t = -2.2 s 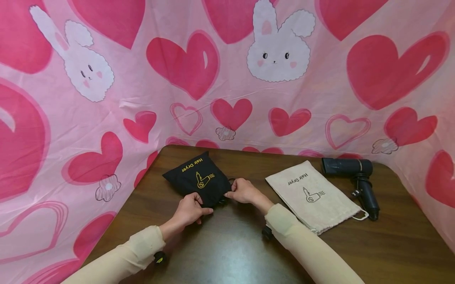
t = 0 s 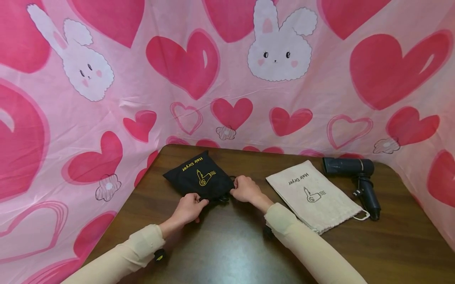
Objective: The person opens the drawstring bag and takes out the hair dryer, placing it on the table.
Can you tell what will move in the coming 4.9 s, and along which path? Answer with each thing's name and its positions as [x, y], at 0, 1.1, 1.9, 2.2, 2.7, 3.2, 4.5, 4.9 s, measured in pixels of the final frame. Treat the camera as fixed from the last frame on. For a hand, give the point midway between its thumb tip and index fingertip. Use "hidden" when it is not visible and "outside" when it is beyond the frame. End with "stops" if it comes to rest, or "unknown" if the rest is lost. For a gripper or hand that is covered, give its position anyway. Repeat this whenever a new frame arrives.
left hand: [204, 206] [205, 209] [196, 208] [196, 208] [192, 208] [191, 207] [191, 214] [188, 215]

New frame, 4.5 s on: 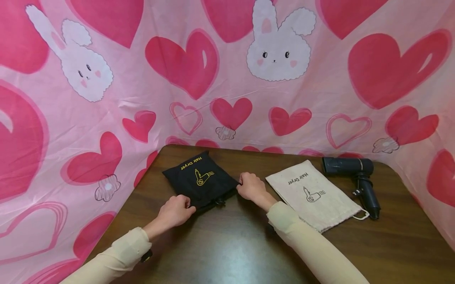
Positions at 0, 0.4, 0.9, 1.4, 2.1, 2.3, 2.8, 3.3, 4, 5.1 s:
left hand: [191, 214] [188, 215] [191, 219] [199, 219] [190, 171] [183, 162] stops
right hand: [240, 188] [240, 188] [240, 187] [240, 185] [231, 203] [230, 203] [228, 203] [227, 202] [228, 204] [232, 209]

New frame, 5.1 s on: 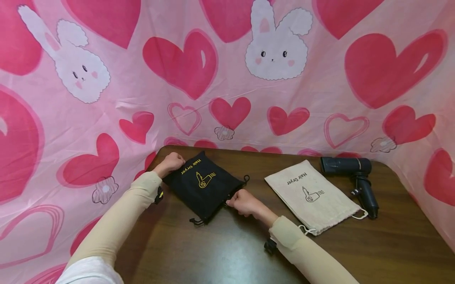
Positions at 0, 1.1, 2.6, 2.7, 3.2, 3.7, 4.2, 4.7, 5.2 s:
right hand: [232, 206] [232, 207] [223, 202] [223, 202] [222, 202] [224, 199] stops

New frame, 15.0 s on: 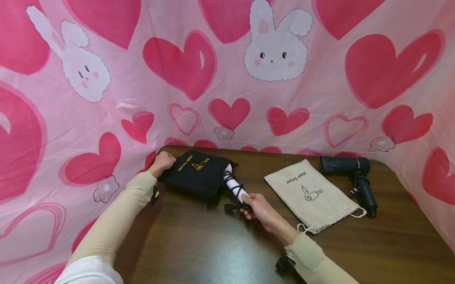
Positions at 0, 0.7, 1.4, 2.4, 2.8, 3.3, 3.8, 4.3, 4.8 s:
right hand: [241, 200] [242, 201] [244, 202] [245, 201] [246, 201] [248, 200] stops

